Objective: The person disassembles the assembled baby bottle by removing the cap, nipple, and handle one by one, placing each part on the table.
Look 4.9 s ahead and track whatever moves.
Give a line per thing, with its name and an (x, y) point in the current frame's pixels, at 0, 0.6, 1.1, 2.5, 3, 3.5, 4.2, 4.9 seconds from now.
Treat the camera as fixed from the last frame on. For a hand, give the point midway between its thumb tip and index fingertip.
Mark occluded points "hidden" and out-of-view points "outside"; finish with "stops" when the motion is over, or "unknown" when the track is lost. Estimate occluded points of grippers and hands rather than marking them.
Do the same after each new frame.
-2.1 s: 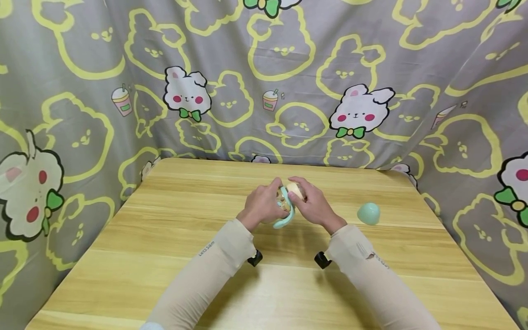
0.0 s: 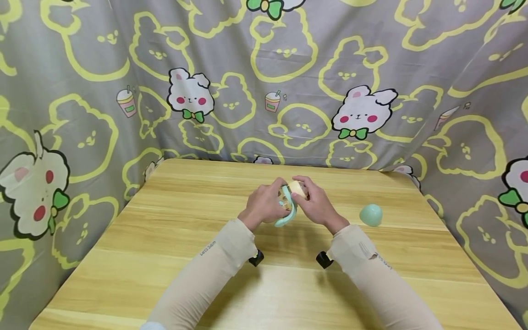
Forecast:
right hand: (293, 186) (293, 187) (294, 186) (296, 183) (294, 183) (295, 183) (296, 181) (300, 179)

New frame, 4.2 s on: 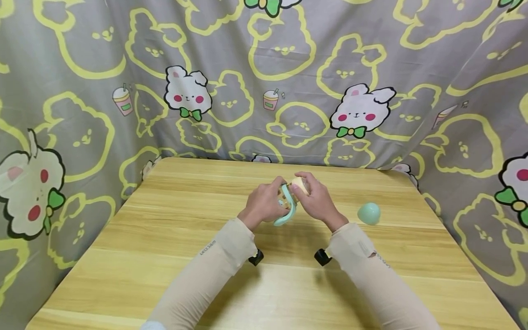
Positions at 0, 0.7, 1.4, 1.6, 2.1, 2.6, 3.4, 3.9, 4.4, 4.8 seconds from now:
cream nipple collar with weighted straw: (299, 186) (303, 183) (310, 178) (312, 177) (317, 173) (324, 172) (332, 174) (332, 181) (326, 187) (322, 192)
left hand: (290, 198) (288, 198) (284, 198) stops
right hand: (294, 180) (299, 178) (305, 173) (307, 172) (313, 168) (319, 166) (328, 167) (328, 173) (323, 181) (319, 187)

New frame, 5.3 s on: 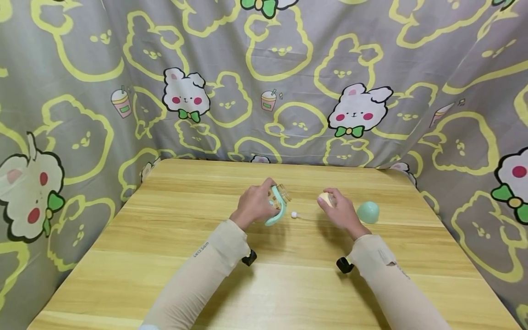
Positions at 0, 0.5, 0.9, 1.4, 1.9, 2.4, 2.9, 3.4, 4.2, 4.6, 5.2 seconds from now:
cream nipple collar with weighted straw: (325, 199) (330, 205) (332, 208) (332, 210) (332, 210) (333, 209) (334, 208) (337, 206) (341, 209) stops
right hand: (323, 194) (327, 201) (328, 204) (328, 206) (329, 207) (331, 206) (332, 203) (335, 202) (340, 205) (341, 204) (347, 195)

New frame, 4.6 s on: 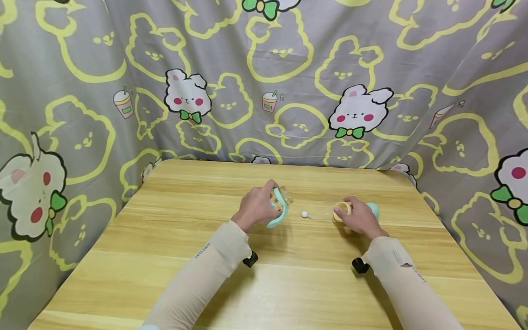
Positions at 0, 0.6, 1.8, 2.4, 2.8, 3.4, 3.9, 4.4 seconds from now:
clear baby bottle body: (275, 201) (274, 200) (277, 193) stops
mint green bottle handle: (280, 197) (279, 196) (282, 190) (282, 186) (281, 182) stops
left hand: (280, 200) (280, 198) (279, 193) (278, 188) stops
right hand: (341, 205) (347, 195) (293, 210) (290, 206) (290, 203) stops

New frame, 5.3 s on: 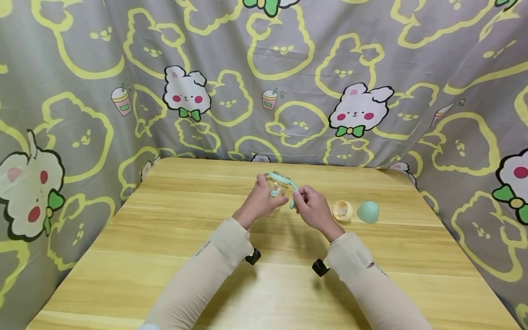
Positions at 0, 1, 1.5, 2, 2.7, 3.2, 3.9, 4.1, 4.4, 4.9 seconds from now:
mint green bottle handle: (280, 179) (283, 177) (284, 176) (297, 161) (303, 162) (303, 166) (295, 177) (292, 181) (290, 186) (285, 192)
right hand: (295, 198) (299, 194) (300, 192) (311, 184) (316, 185) (316, 187) (306, 197) (303, 200) (300, 205) (294, 208)

